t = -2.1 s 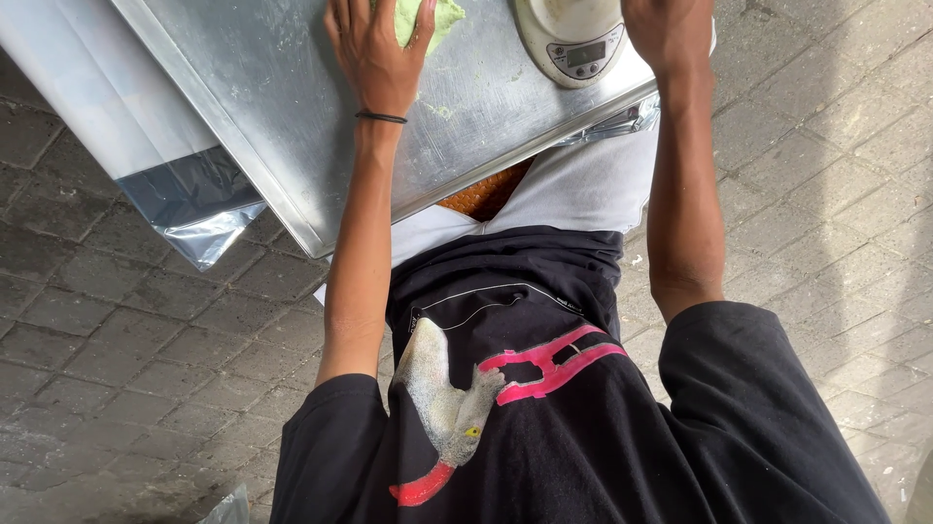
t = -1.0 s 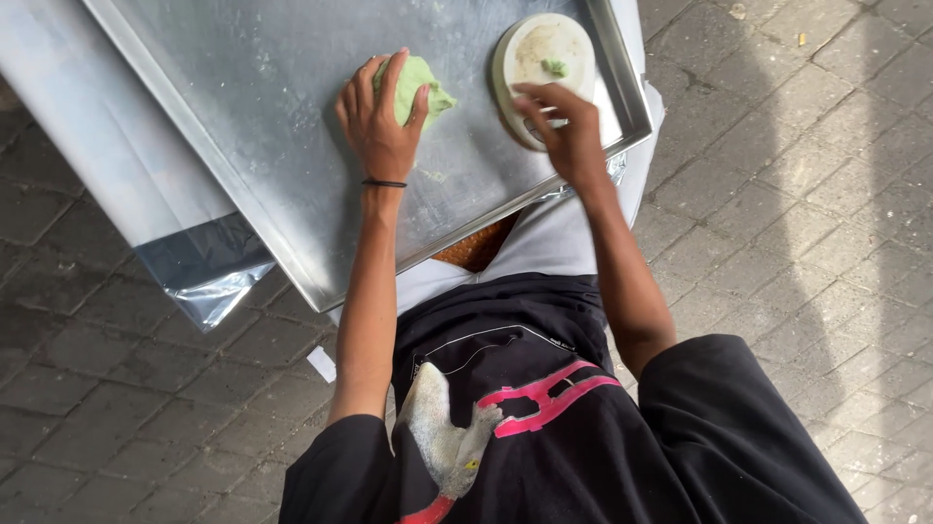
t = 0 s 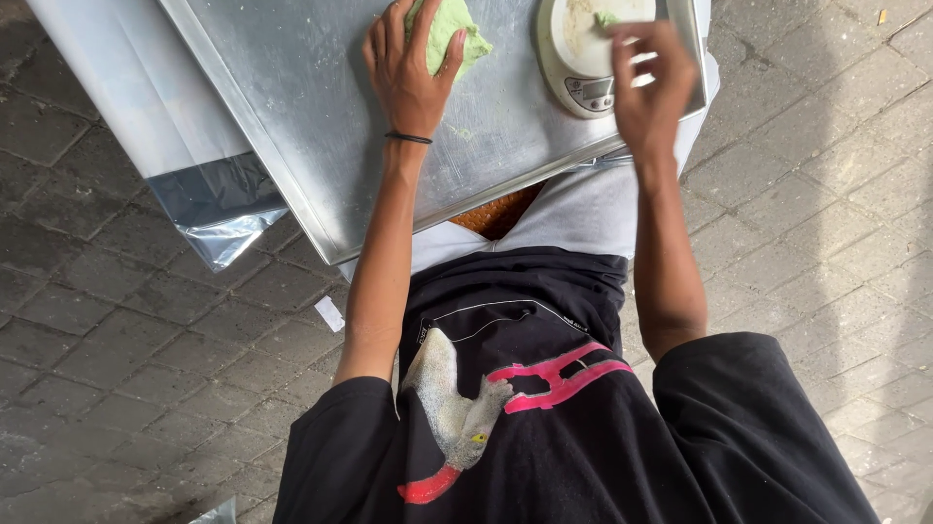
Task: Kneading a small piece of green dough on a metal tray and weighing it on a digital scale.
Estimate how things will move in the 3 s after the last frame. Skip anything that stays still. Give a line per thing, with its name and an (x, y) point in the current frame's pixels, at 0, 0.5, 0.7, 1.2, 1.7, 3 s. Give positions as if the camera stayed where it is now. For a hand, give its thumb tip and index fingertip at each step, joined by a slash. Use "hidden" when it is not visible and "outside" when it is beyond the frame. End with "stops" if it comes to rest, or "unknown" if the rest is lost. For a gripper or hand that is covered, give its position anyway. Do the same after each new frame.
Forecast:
right hand: (614, 43)/(602, 41) (477, 59)/(484, 39) (480, 59)/(487, 49) (479, 56)/(494, 23) (515, 60)/(514, 56) (672, 13)/(665, 29)

